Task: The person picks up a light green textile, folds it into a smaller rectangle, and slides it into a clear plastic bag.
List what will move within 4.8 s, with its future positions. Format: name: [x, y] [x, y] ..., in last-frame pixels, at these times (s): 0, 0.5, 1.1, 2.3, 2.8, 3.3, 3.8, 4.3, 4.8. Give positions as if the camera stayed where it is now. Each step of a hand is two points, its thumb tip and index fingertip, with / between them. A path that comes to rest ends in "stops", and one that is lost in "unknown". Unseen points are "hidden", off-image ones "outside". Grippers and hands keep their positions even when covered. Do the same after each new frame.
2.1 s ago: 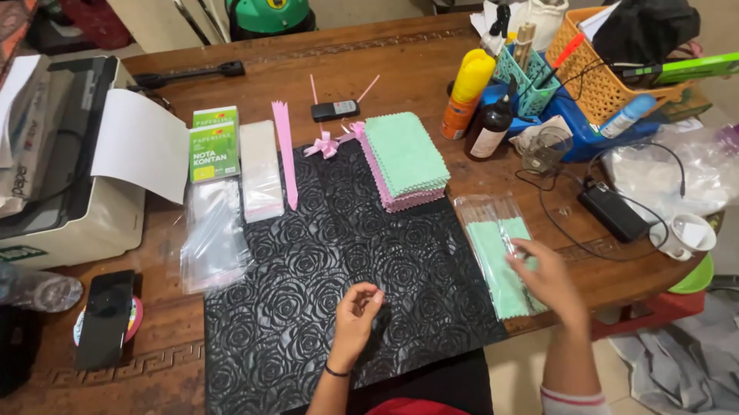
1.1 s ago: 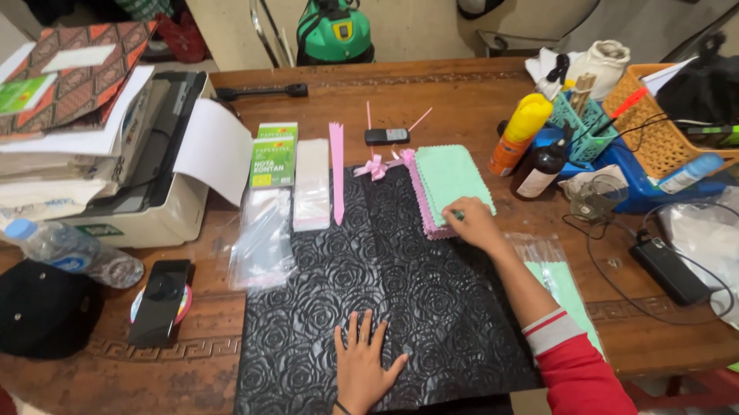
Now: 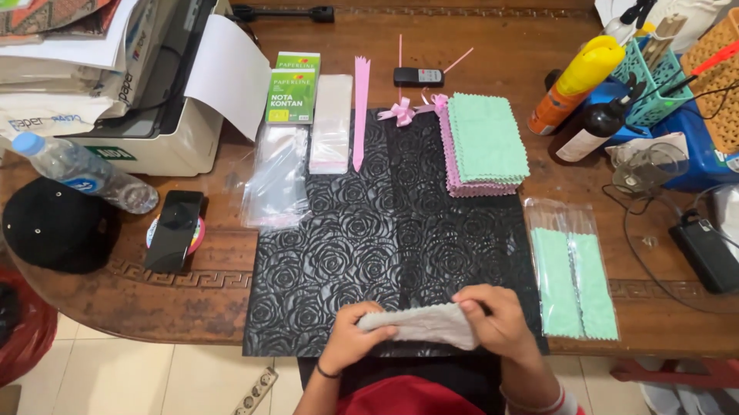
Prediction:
light green cloth with zigzag edges: [420, 324] [407, 288] [403, 285] [401, 285] [399, 277] [399, 270] stops
left hand: [396, 329]/[383, 323] [373, 289]/[361, 264] [386, 326]/[376, 305] [374, 325]/[369, 294] [365, 295]/[362, 293] [359, 269]/[363, 263] [362, 254]/[362, 248] stops
right hand: [464, 302]/[457, 298] [458, 281]/[456, 259] [433, 319]/[429, 299] [435, 325]/[435, 292] [440, 302]/[432, 295] [439, 281]/[433, 277] [445, 272]/[445, 260] [446, 266]/[447, 258] [446, 264]/[448, 256]

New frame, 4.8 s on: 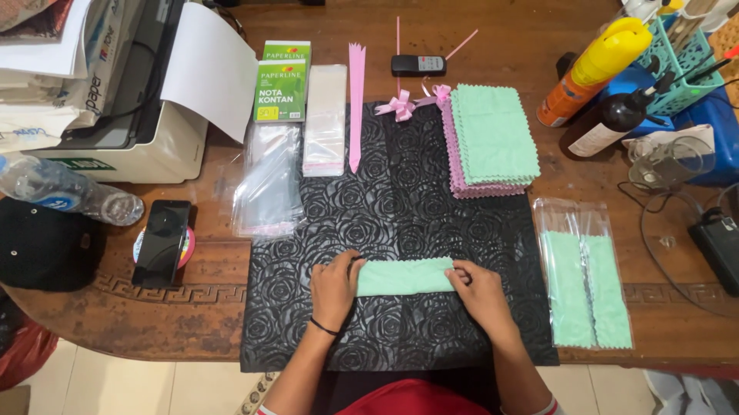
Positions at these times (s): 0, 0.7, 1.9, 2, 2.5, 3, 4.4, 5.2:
left hand: [362, 260]/[358, 255] [381, 281]/[373, 267] [295, 233]/[293, 226] [285, 222]/[280, 215] [289, 215]/[283, 215] [286, 206]/[280, 213] [269, 191]/[260, 190] [246, 176]/[245, 177]
right hand: [450, 274]/[452, 265] [444, 289]/[450, 265] [427, 316]/[423, 287] stops

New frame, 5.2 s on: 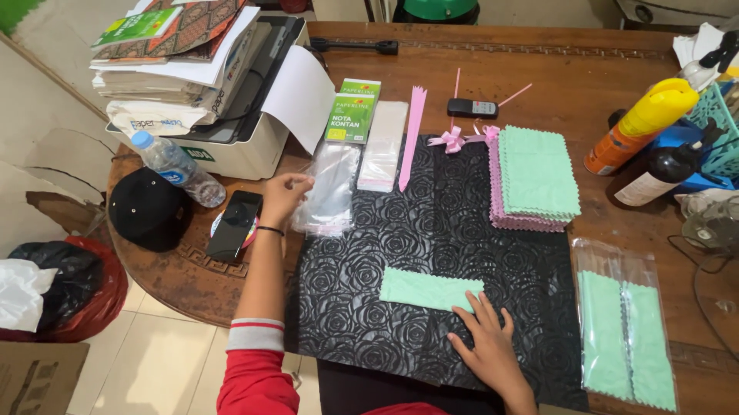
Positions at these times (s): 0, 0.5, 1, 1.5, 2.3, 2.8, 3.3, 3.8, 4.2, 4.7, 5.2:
clear plastic bag: [322, 190] [326, 186] [404, 241] [427, 267] [459, 290] [461, 296] [459, 291] [459, 295] [456, 296] [459, 297] [470, 298]
left hand: [312, 179]/[311, 181] [321, 177]/[319, 175] [402, 236]/[393, 244] [427, 264]/[417, 275] [456, 286]/[453, 288] [446, 277]/[445, 284] [455, 291]/[451, 296] [450, 294]/[454, 298] [455, 298]/[454, 298] [458, 307]/[451, 301] [436, 309]/[437, 300]
right hand: [449, 334]/[450, 310] [449, 334]/[448, 309] [457, 312]/[463, 291] [451, 294]/[451, 288] [496, 268]/[499, 259] [500, 295]/[508, 302] [500, 280]/[504, 276] [500, 282]/[499, 287] [497, 283]/[491, 278] [479, 301]/[480, 288] [511, 286]/[506, 292]

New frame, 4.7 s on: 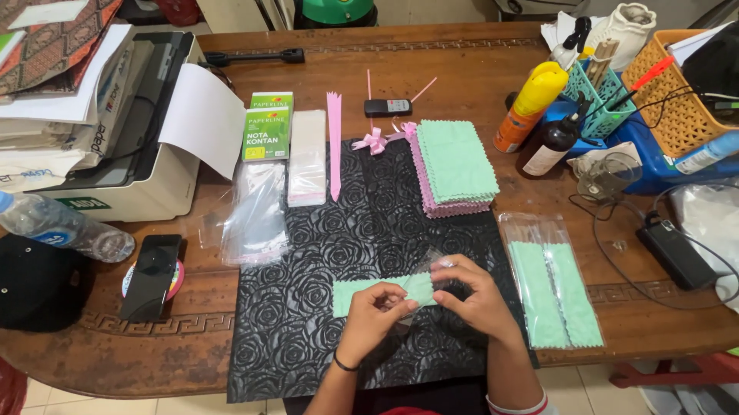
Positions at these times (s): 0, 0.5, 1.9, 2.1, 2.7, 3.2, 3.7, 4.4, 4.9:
light green cloth with zigzag edges: [385, 292] [385, 292] [385, 292] [385, 292] [385, 292] [379, 295] [381, 297] [392, 293] [431, 289]
clear plastic bag: [413, 294] [424, 292] [389, 293] [366, 301] [332, 283] [304, 290] [307, 289] [306, 293] [328, 305]
left hand: [415, 303]/[407, 299] [394, 311]/[393, 301] [359, 305]/[333, 265] [417, 325]/[390, 268] [357, 289]/[341, 248] [333, 298]/[322, 253] [334, 299]/[332, 254] [337, 299]/[337, 255] [359, 315]/[371, 273]
right hand: [433, 294]/[430, 281] [458, 272]/[455, 278] [421, 287]/[414, 283] [406, 299]/[399, 296] [420, 292]/[426, 263] [371, 294]/[362, 282] [364, 300]/[364, 286] [378, 304]/[370, 301] [433, 298]/[422, 277]

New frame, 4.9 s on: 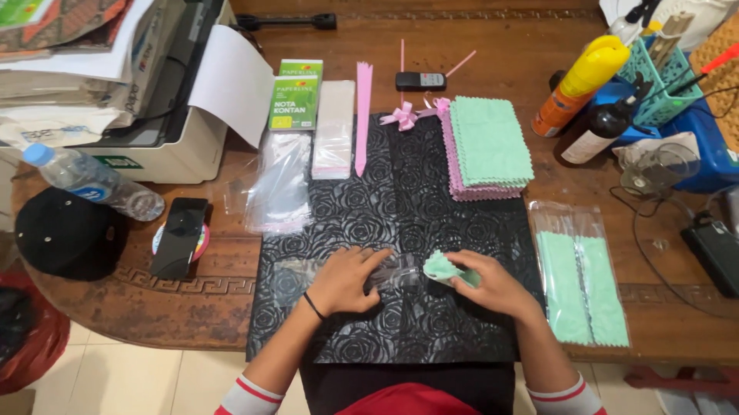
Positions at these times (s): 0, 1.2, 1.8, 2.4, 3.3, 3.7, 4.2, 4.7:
light green cloth with zigzag edges: [451, 271] [464, 279] [465, 281] [464, 282] stops
clear plastic bag: [345, 278] [354, 284] [355, 284] [356, 285] [365, 283] [363, 283] [358, 285] [352, 286]
left hand: [375, 291]/[390, 250] [395, 302]/[413, 261] [394, 305]/[414, 265] [393, 306]/[412, 265] [397, 311]/[413, 267] [399, 311]/[414, 267] [401, 310]/[413, 269] [408, 311]/[410, 269]
right hand: [452, 280]/[442, 259] [436, 290]/[429, 281] [430, 297]/[421, 288] [428, 294]/[414, 288] [425, 301]/[409, 297] [430, 298]/[411, 297] [417, 298]/[410, 286] [430, 294]/[434, 274]

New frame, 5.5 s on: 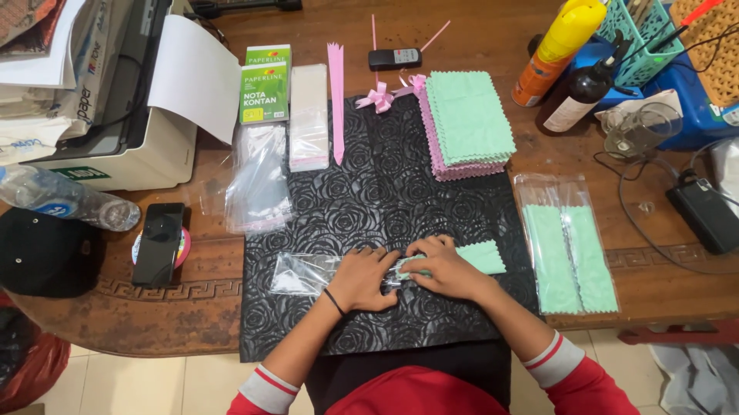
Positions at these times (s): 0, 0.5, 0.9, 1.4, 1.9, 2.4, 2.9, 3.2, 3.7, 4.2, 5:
light green cloth with zigzag edges: [450, 262] [449, 262] [448, 261] [443, 264] [441, 267] [441, 266] [429, 270] [423, 269] [457, 228] [445, 227] [439, 220]
clear plastic bag: [341, 274] [338, 274] [339, 274] [340, 280] [340, 287] [340, 291] [337, 290] [340, 288] [357, 274] [353, 274] [384, 265]
left hand: [395, 296]/[398, 254] [394, 278]/[401, 268] [398, 279]/[401, 274] [404, 294]/[404, 261] [399, 302]/[395, 251] [398, 300]/[395, 252] [399, 302]/[394, 252] [403, 293]/[394, 251] [413, 261]/[415, 244] [406, 255]/[405, 235] [431, 238]/[421, 217]
right hand: [411, 277]/[405, 274] [410, 278]/[403, 276] [405, 277]/[403, 274] [408, 284]/[402, 271] [409, 268]/[415, 259] [397, 267]/[407, 252] [426, 270]/[430, 263] [416, 263]/[417, 260] [434, 246]/[430, 234] [481, 221]/[465, 204] [453, 216]/[432, 176]

